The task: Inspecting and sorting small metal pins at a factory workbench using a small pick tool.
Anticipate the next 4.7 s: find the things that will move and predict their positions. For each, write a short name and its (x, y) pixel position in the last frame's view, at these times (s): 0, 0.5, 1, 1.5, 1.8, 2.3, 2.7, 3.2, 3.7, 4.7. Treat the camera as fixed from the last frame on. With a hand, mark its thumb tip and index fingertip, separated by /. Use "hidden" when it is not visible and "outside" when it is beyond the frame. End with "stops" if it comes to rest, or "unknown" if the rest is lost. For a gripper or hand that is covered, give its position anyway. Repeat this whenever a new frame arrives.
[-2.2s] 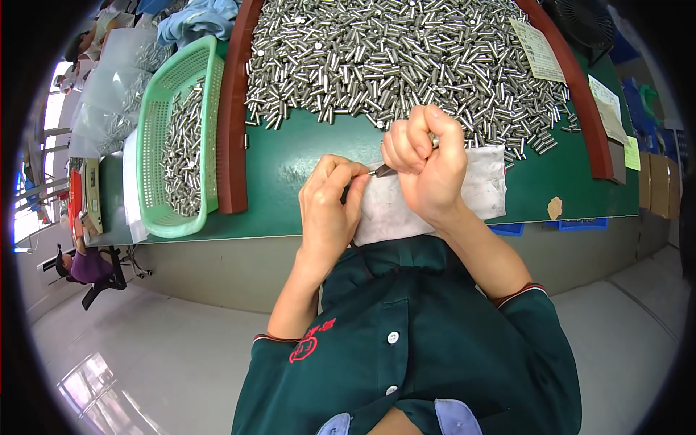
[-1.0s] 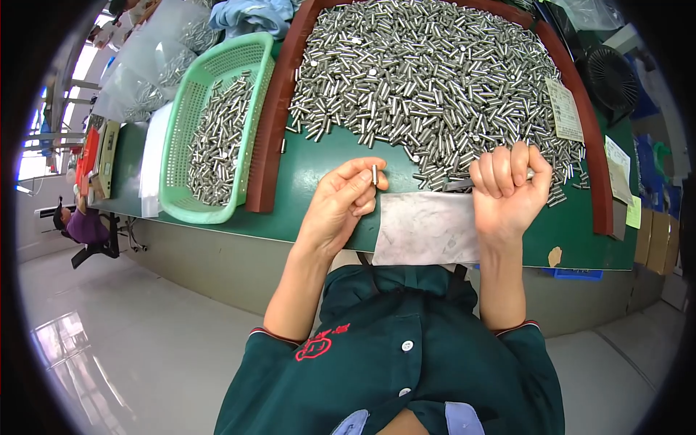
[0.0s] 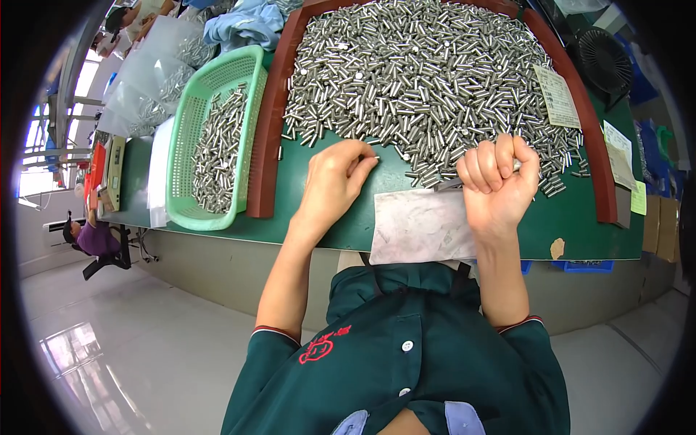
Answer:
metal pick tool: (452, 184) (422, 194) (405, 199) (404, 201) (401, 199) (447, 183) (453, 179) (453, 183) (438, 189) (405, 203)
small steel pin: (376, 159) (387, 200) (390, 203) (390, 204) (390, 201) (351, 176) (341, 186) hidden hidden hidden
small steel pin: hidden hidden hidden hidden hidden hidden hidden hidden (360, 160) (390, 204)
left hand: (369, 163)/(363, 157) (378, 205)/(373, 202) (381, 208)/(378, 205) (382, 208)/(377, 205) (382, 206)/(376, 205) (343, 175)/(354, 167) (331, 159)/(347, 165) (376, 160)/(368, 157) (355, 163)/(354, 155) (381, 209)/(375, 208)
right hand: (515, 138)/(507, 173) (481, 146)/(474, 187) (445, 149)/(440, 185) (445, 148)/(440, 186) (437, 150)/(434, 187) (514, 139)/(505, 179) stops

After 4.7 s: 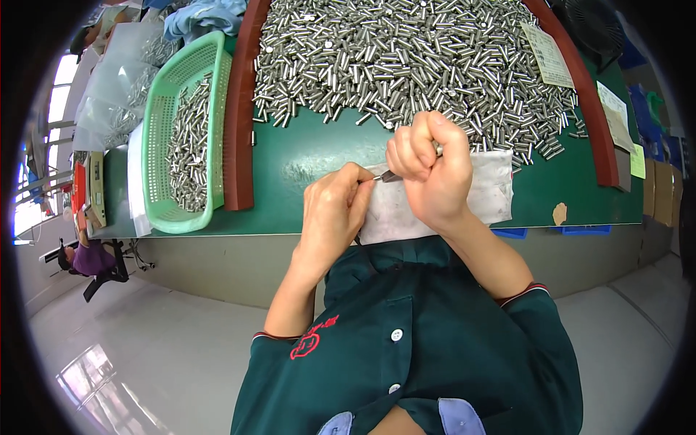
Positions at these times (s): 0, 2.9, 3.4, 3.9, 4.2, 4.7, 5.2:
small steel pin: hidden (362, 148) (377, 177) (378, 176) (378, 177) (379, 177) (356, 165)
left hand: (366, 184)/(360, 184) (353, 153)/(346, 154) (368, 182)/(362, 179) (368, 183)/(362, 180) (369, 183)/(363, 180) (370, 183)/(364, 182) (349, 171)/(351, 167)

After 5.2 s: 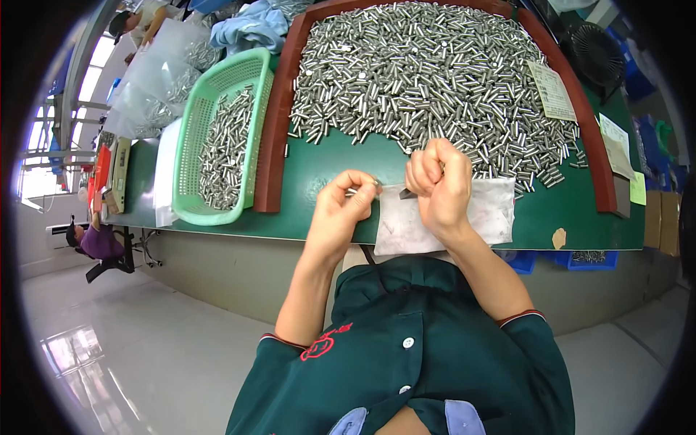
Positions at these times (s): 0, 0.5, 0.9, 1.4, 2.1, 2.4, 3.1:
left hand: (370, 187)/(372, 184) (266, 162)/(291, 162) (256, 132)/(245, 114) (398, 158)/(378, 105) (349, 169)/(341, 139) (320, 178)/(319, 171) (342, 188)/(345, 178)

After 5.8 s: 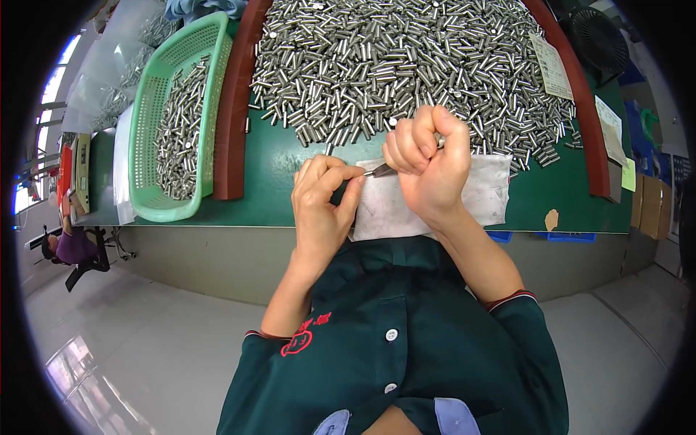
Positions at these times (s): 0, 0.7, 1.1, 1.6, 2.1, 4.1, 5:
metal pick tool: (384, 170) (381, 166) (396, 160) (392, 161) (394, 164) (397, 162) (390, 169)
small steel pin: (367, 174) (368, 173) (341, 166) hidden hidden hidden hidden
small steel pin: hidden hidden hidden hidden hidden (328, 153) (373, 171)
left hand: (357, 180)/(353, 176) (357, 179)/(355, 175) (331, 167)/(341, 155) (306, 161)/(306, 163) (318, 150)/(313, 149) (320, 156)/(317, 154) (364, 174)/(362, 172)
right hand: (436, 109)/(430, 151) (431, 104)/(428, 148) (464, 102)/(457, 142) (456, 101)/(451, 141) (454, 104)/(448, 141) (466, 102)/(461, 143) (435, 107)/(433, 150)

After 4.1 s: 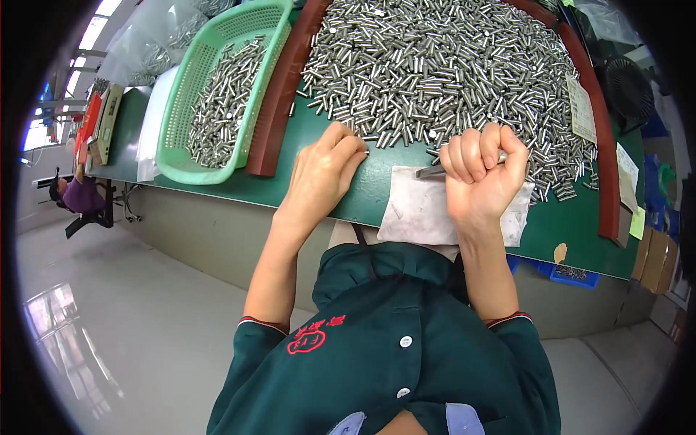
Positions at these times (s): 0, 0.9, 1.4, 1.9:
small steel pin: (365, 152) (405, 177) stops
left hand: (358, 154)/(356, 151) (396, 179)/(395, 176) stops
right hand: (502, 128)/(492, 165) (475, 128)/(466, 167) unknown

